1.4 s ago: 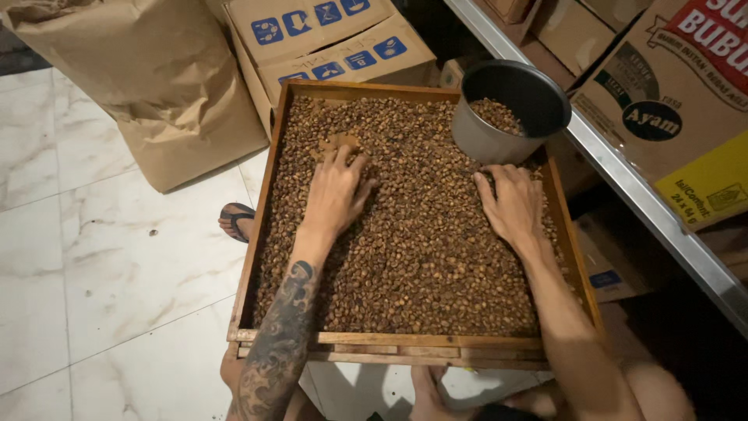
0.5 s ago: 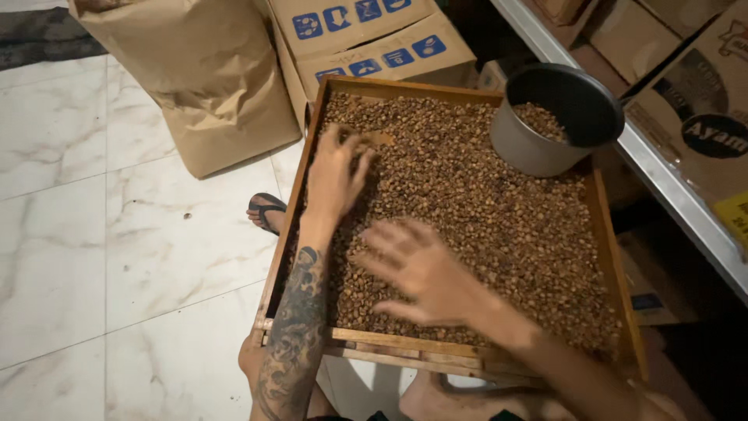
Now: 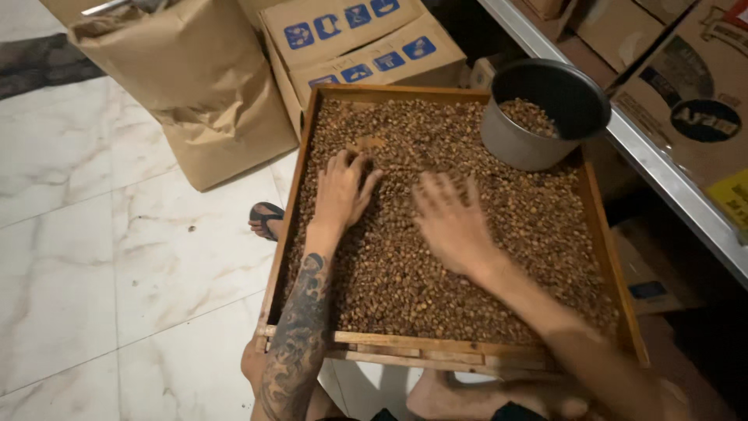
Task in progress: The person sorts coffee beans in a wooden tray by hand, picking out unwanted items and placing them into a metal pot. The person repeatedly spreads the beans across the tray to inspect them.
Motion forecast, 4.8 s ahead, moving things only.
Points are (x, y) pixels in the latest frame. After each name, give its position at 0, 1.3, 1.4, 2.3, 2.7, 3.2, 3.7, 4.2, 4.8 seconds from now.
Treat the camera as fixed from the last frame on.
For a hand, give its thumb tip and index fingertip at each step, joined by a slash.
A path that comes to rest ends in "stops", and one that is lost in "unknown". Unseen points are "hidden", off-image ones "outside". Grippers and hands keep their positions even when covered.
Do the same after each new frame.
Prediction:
left hand: (383, 172)/(366, 159) (393, 177)/(406, 166) (390, 177)/(403, 162) (392, 186)/(397, 180) (394, 179)/(392, 178) (410, 190)/(405, 177) (401, 188)/(393, 183) (443, 216)/(440, 189) (392, 168)/(383, 156)
right hand: (417, 222)/(415, 195) (446, 203)/(443, 197) (435, 209)/(433, 203) (439, 212)/(434, 202) (454, 184)/(457, 194) (463, 189)/(458, 185) (440, 209)/(438, 207) (504, 154)/(489, 162) (421, 200)/(417, 205)

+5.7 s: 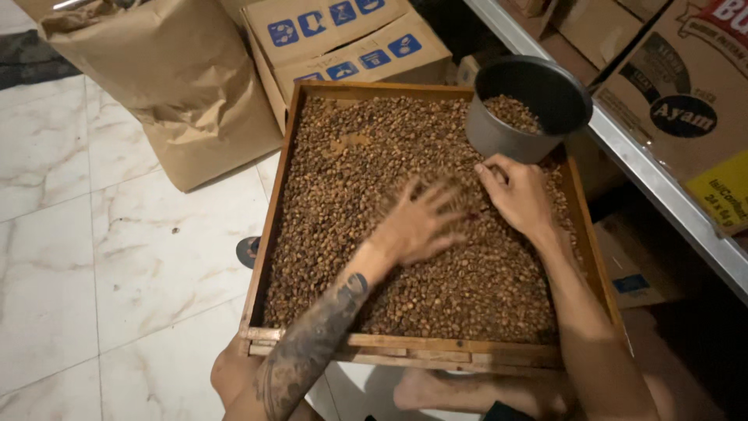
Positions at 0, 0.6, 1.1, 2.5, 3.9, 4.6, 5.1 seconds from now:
left hand: (467, 244)/(464, 218) (370, 173)/(358, 170) (387, 179)/(386, 174) (359, 160)/(378, 155) (387, 169)/(380, 184) (329, 143)/(346, 162) (370, 212)/(375, 197)
right hand: (480, 173)/(480, 173) (444, 221)/(439, 213) (433, 224)/(429, 217) (469, 165)/(453, 169) (451, 167)/(442, 179) (416, 204)/(411, 197) (415, 197)/(418, 198)

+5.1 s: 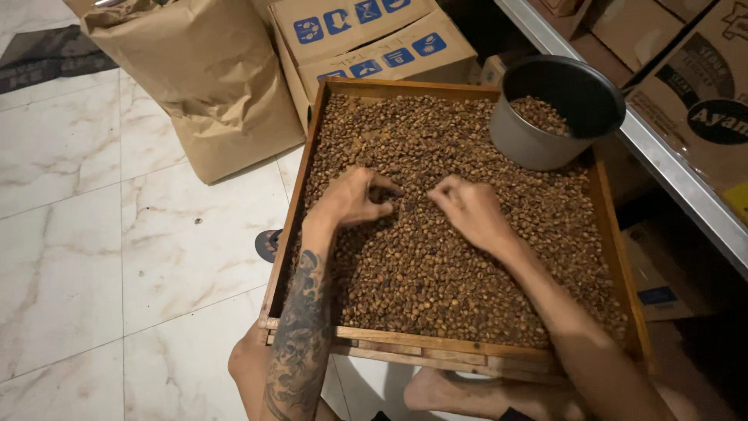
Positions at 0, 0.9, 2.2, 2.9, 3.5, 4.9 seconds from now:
left hand: (390, 211)/(396, 196) (381, 142)/(375, 181) (430, 180)/(407, 159) (418, 177)/(400, 157) (394, 160)/(376, 149) (397, 171)/(391, 167)
right hand: (436, 199)/(439, 200) (416, 205)/(411, 201) (603, 82)/(600, 65) (448, 223)/(485, 165) (416, 338)/(387, 269) (473, 244)/(476, 227)

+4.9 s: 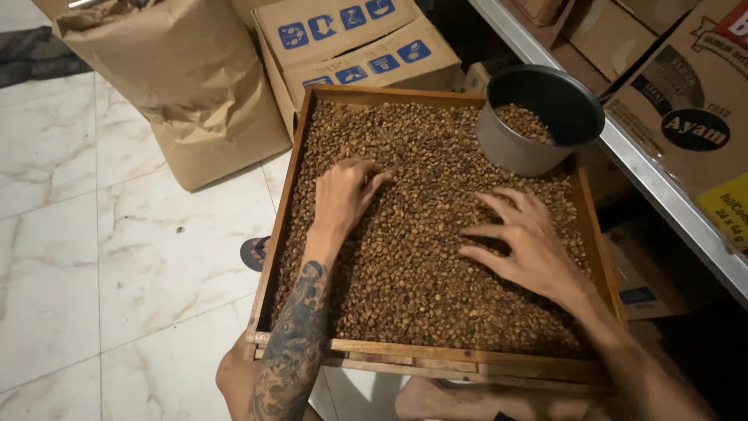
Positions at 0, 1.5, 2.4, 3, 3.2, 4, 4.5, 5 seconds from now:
left hand: (385, 177)/(378, 174) (385, 175)/(382, 180) (400, 185)/(385, 189) (403, 207)/(397, 199) (405, 203)/(397, 201) (415, 203)/(405, 198) (405, 210)/(396, 208) (380, 167)/(377, 186)
right hand: (462, 250)/(464, 233) (459, 191)/(446, 190) (460, 197)/(456, 193) (455, 197)/(451, 195) (442, 205)/(435, 198) (437, 221)/(436, 207) (485, 175)/(471, 185) (446, 229)/(441, 225)

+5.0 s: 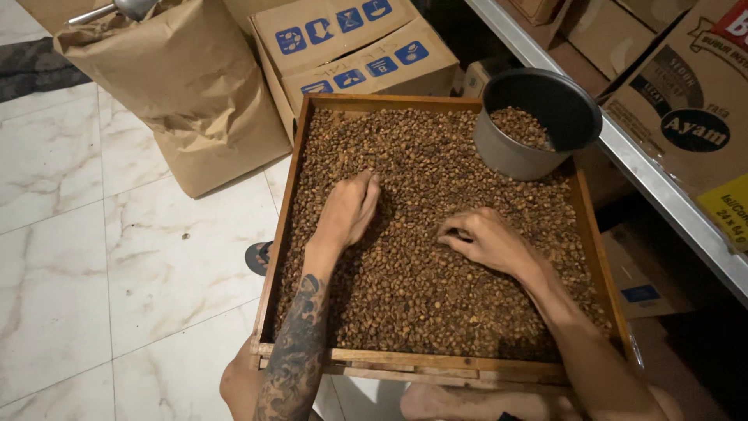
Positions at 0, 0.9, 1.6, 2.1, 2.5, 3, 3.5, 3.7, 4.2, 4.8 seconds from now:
left hand: (377, 180)/(374, 198) (449, 207)/(442, 182) (436, 194)/(397, 159) (520, 292)/(517, 243) (425, 253)/(426, 230) (356, 189)/(360, 194) (355, 208)/(348, 207) (355, 211)/(353, 214) (319, 215)/(323, 219) (293, 240)/(304, 243)
right hand: (443, 240)/(439, 236) (501, 168)/(487, 177) (572, 152)/(540, 153) (547, 159)/(520, 168) (472, 196)/(471, 190) (400, 253)/(400, 246) (447, 200)/(434, 196) (399, 231)/(394, 224) (366, 224)/(367, 219) (349, 215)/(348, 214)

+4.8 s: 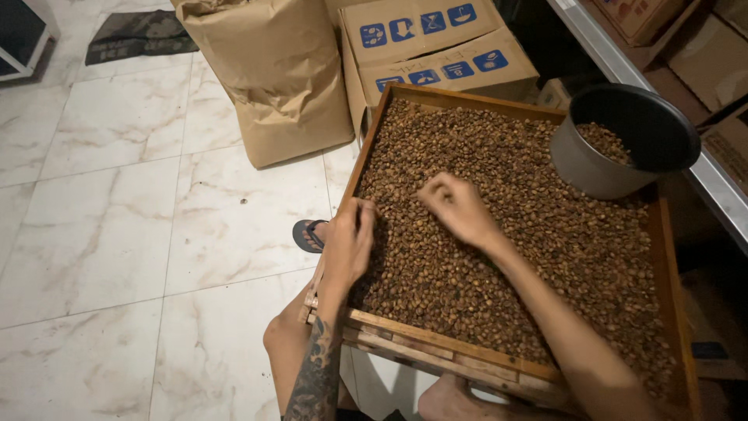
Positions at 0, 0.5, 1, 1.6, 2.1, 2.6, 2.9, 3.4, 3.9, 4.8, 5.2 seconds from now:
left hand: (370, 204)/(376, 211) (401, 225)/(400, 216) (383, 215)/(394, 225) (409, 216)/(408, 225) (429, 237)/(420, 235) (424, 225)/(419, 233) (404, 215)/(406, 236) (439, 238)/(435, 245) (498, 265)/(497, 253) (593, 235)/(582, 225) (581, 238)/(597, 223)
right hand: (421, 194)/(419, 193) (421, 227)/(421, 222) (417, 216)/(415, 210) (430, 217)/(435, 220) (460, 201)/(448, 206) (449, 239)/(456, 238) (478, 184)/(471, 201) (511, 246)/(513, 242) (566, 212)/(551, 222) (569, 202)/(533, 218) (561, 212)/(542, 212)

